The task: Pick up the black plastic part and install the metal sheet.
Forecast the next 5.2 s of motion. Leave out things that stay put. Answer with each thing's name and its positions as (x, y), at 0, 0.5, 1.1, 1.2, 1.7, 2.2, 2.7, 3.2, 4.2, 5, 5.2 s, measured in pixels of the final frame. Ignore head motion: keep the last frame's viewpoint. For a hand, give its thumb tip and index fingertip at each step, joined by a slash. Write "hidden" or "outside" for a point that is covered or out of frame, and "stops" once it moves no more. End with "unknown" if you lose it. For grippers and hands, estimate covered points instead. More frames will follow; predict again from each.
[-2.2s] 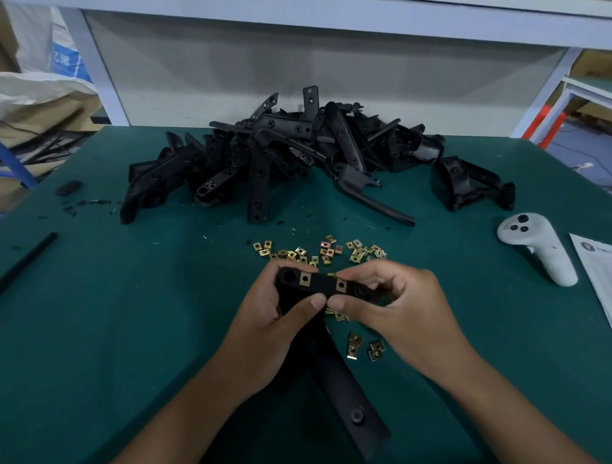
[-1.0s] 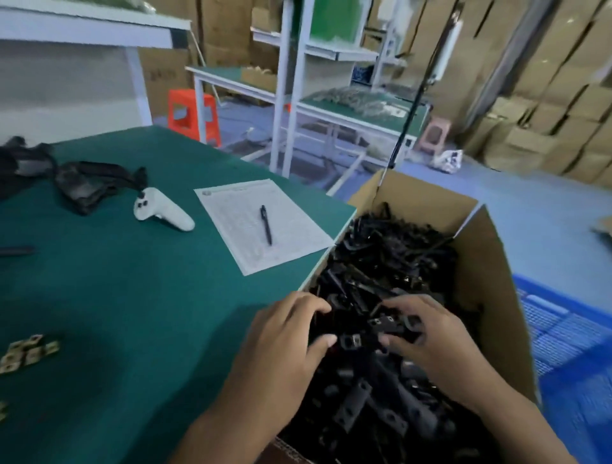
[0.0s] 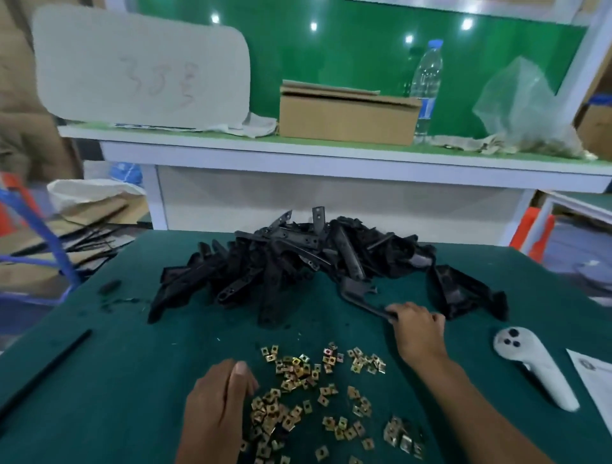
black plastic bracket: (361, 299) (269, 387) (280, 432) (280, 435) (303, 449) (314, 462) (326, 458) outside (325, 460) (307, 452) (308, 460)
small brass metal clip: hidden hidden hidden hidden (354, 362) (340, 369) (331, 386) (324, 397) (317, 403) (308, 392) (302, 398)
left hand: (237, 363)/(255, 380) (233, 348)/(241, 343) (289, 395)/(284, 387) (293, 398)/(287, 388) (316, 419)/(301, 398) (323, 431)/(309, 400) (320, 420)/(326, 384) (320, 429)/(317, 399) (315, 420)/(310, 394) (306, 405)/(308, 377) (326, 427)/(310, 385)
right hand: (392, 314)/(387, 306) (291, 448)/(286, 376) (329, 395)/(325, 399) (337, 383)/(331, 389) (353, 361)/(347, 357) (343, 378)/(329, 362) (332, 386)/(329, 382) (327, 394)/(321, 389) (329, 380)/(319, 401) (354, 367)/(342, 364) (351, 371)/(338, 359)

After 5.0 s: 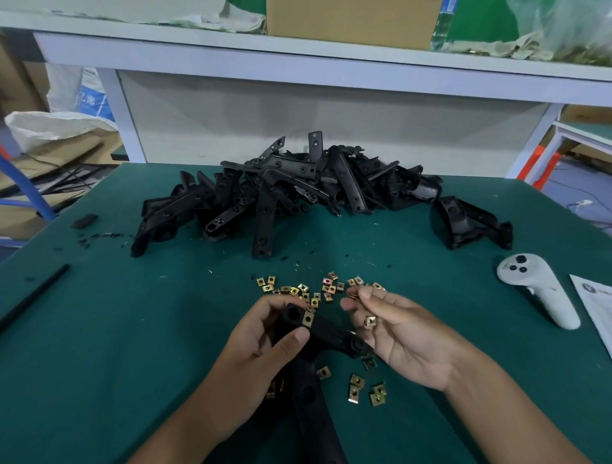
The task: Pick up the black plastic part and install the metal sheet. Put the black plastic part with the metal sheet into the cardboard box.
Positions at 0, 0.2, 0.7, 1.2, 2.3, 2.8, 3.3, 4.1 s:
black plastic bracket: (305, 375) (306, 382) (304, 383) (304, 382) (305, 382) (320, 372) (322, 378) (409, 390)
small brass metal clip: (308, 319) (302, 325) (298, 327) (298, 325) (293, 322) (290, 315) (292, 323) (353, 326)
small brass metal clip: (354, 292) (350, 294) (336, 300) (337, 313) (327, 325) (325, 309) (326, 322) (400, 321)
left hand: (307, 332)/(308, 305) (328, 352)/(310, 312) (323, 357)/(311, 322) (322, 354)/(309, 319) (315, 346)/(304, 316) (306, 335)/(295, 311) (314, 340)/(296, 322) (362, 361)/(357, 327)
right hand: (357, 295)/(343, 292) (354, 299)/(340, 287) (341, 302)/(334, 291) (341, 308)/(331, 308) (334, 309)/(326, 318) (329, 327)/(325, 297) (326, 333)/(322, 314) (410, 328)/(399, 308)

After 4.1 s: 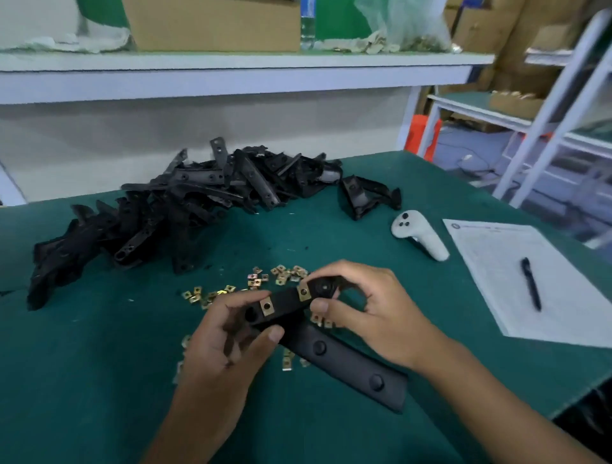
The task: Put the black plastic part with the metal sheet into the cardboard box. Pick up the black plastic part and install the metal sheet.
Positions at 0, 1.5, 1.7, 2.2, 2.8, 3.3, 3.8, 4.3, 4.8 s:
black plastic bracket: (136, 244) (136, 244) (138, 238) (122, 283) (174, 357) (209, 372) (225, 379) (224, 393) (226, 398)
small brass metal clip: hidden hidden hidden hidden hidden (259, 294) (267, 286) (254, 327) (254, 329)
left hand: (280, 332)/(270, 306) (172, 247)/(134, 234) (155, 247)/(142, 237) (130, 279)/(116, 267) (211, 319)/(223, 308) (254, 367)/(244, 325) (256, 341)/(258, 323) (263, 348)/(274, 344) (263, 346)/(269, 346)
right hand: (311, 294)/(303, 281) (288, 294)/(302, 313) (243, 353)/(233, 315) (245, 330)/(244, 326) (267, 285)/(261, 287) (249, 300)/(246, 286) (259, 294)/(266, 285) (248, 320)/(255, 318) (252, 315)/(255, 320)

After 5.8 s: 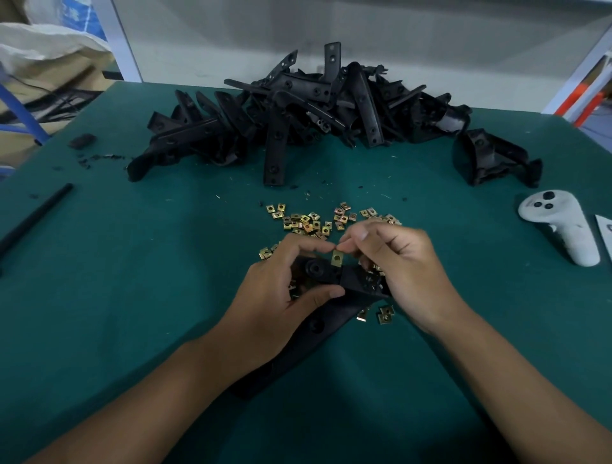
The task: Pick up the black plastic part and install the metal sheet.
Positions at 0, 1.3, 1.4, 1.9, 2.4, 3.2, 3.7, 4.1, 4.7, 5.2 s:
black plastic bracket: (312, 327) (315, 330) (315, 330) (314, 330) (309, 328) (303, 326) (308, 330) (308, 329) (301, 315) (293, 313)
small brass metal clip: (337, 258) (334, 272) (335, 274) (332, 273) (323, 268) (314, 266) (321, 272) (322, 273) (311, 258) (293, 256)
small brass metal clip: hidden (371, 243) (372, 243) (383, 221) (355, 244) (348, 257) (355, 265) (357, 269) (346, 257) (332, 252)
left hand: (345, 288)/(336, 249) (344, 287)/(339, 254) (342, 288)/(340, 256) (341, 288)/(338, 266) (332, 281)/(335, 254) (340, 283)/(327, 259) (348, 292)/(337, 264) (350, 292)/(336, 264) (334, 274)/(323, 247) (323, 267)/(317, 236)
right hand: (354, 223)/(337, 248) (369, 236)/(366, 240) (370, 233)/(369, 240) (387, 215)/(383, 222) (358, 242)/(351, 233) (355, 253)/(350, 252) (353, 262)/(358, 260) (354, 267)/(361, 267) (344, 263)/(343, 253) (334, 266)/(330, 236)

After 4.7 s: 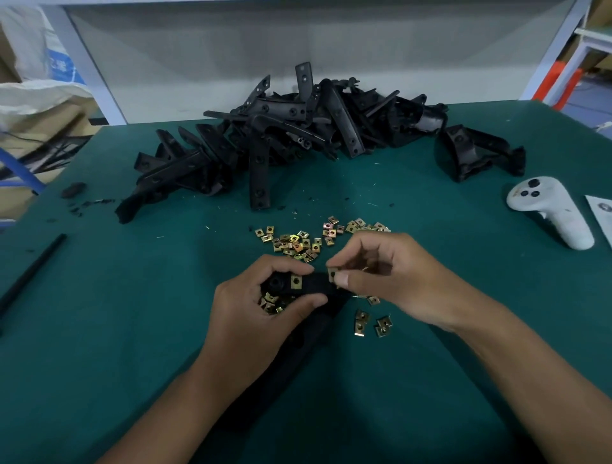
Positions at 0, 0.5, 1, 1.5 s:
black plastic bracket: (294, 341) (286, 339) (290, 342) (313, 316)
small brass metal clip: (296, 281) (280, 281) (280, 285) (295, 257)
small brass metal clip: (333, 276) (318, 272) (319, 278) (332, 246)
left hand: (321, 295)/(308, 269) (310, 289)/(301, 258) (310, 294)/(306, 269) (294, 277)/(287, 255)
right hand: (332, 281)/(330, 271) (321, 286)/(315, 256) (320, 290)/(315, 264) (332, 259)/(326, 236)

